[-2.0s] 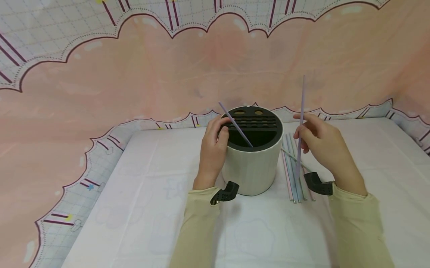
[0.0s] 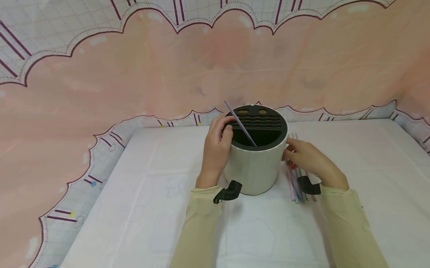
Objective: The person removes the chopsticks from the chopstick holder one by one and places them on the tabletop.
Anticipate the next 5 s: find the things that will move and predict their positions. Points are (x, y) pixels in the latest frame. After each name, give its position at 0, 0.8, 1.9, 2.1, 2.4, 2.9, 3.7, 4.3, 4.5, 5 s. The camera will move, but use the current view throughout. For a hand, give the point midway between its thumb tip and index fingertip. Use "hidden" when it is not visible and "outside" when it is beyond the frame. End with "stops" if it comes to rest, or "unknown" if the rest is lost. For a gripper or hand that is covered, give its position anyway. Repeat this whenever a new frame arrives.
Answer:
right hand: (275, 148) (274, 151) (273, 155) (274, 154) (274, 150) (281, 149) (279, 153) (284, 119) (269, 123) (249, 128)

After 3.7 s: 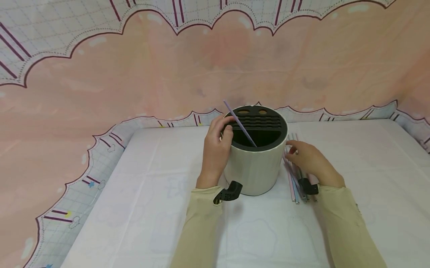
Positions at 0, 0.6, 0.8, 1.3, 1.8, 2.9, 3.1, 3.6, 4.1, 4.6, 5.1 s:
purple straw-like chopstick: (249, 136) (249, 136) (249, 136) (249, 136) (245, 142) (323, 108) (339, 106) (355, 106) (350, 111) (307, 122) (296, 127)
right hand: (280, 149) (287, 117) (272, 121) (254, 127) (244, 142) (310, 108) (332, 102) (358, 97) (352, 98) (305, 108) (290, 115)

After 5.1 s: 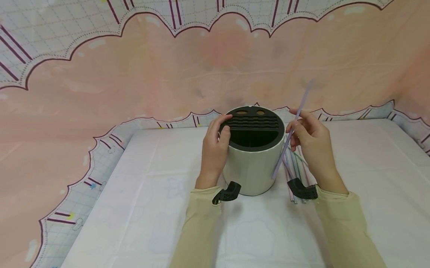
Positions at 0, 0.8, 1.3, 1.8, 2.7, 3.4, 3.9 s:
purple straw-like chopstick: (294, 129) (283, 140) (283, 145) (283, 149) (282, 152) (282, 161) (283, 164)
right hand: (287, 116) (273, 132) (273, 135) (273, 140) (272, 140) (272, 144) (274, 146)

